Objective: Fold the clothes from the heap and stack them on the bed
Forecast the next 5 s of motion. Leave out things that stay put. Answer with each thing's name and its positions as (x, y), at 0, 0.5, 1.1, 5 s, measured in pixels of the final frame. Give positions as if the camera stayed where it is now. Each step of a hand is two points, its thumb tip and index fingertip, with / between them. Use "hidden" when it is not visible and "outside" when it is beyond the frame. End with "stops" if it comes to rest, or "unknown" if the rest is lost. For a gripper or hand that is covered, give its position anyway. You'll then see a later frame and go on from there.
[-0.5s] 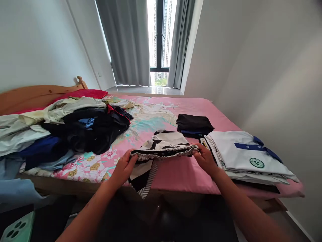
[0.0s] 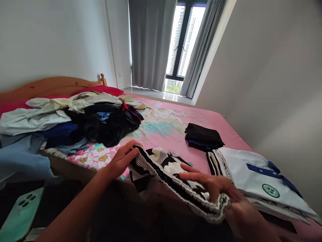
black and white striped garment: (166, 175) (126, 232) (132, 223) (163, 154)
left hand: (137, 149)/(140, 151) (127, 166)/(147, 199) (129, 165)/(145, 187) (143, 168)/(144, 164)
right hand: (222, 210)/(219, 209) (148, 237)/(143, 236) (156, 195)/(151, 187) (192, 158)/(192, 160)

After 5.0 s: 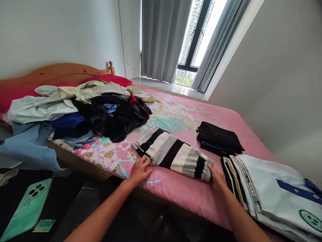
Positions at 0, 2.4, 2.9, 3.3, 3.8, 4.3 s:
black and white striped garment: (173, 154) (171, 153) (171, 148) (151, 145) (153, 145) (156, 151)
left hand: (150, 168)/(151, 164) (183, 152)/(180, 145) (177, 149)/(175, 145) unknown

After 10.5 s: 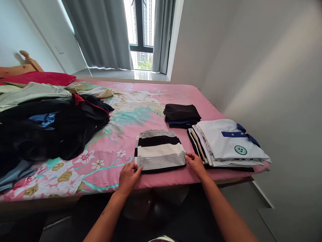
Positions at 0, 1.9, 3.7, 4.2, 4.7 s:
black and white striped garment: (160, 150) (158, 154) (186, 112) stops

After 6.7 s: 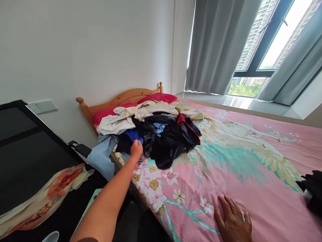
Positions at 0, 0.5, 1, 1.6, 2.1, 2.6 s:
blue shorts with white stripes: (134, 136) outside outside (185, 218) (194, 230) outside
left hand: (144, 142)/(143, 143) outside outside (144, 197)/(145, 200) (156, 195)/(158, 201) (185, 182)/(185, 174)
right hand: (218, 209)/(218, 197) (223, 210)/(220, 197) outside (210, 234)/(212, 226) outside/(214, 234) outside/(291, 227)

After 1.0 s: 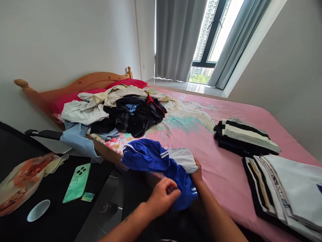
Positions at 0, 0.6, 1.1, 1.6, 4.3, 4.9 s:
blue shorts with white stripes: (160, 167) (154, 160) (158, 163) (167, 160) (192, 179) (198, 181)
left hand: (179, 191)/(178, 188) (123, 154)/(125, 156) (132, 149)/(134, 152) (147, 130)/(147, 127) (163, 182)/(164, 175) (212, 207)/(213, 201)
right hand: (189, 161)/(189, 157) (165, 158)/(168, 157) (171, 162)/(168, 158) (194, 137)/(193, 136) (199, 196)/(191, 185) (198, 216)/(195, 213)

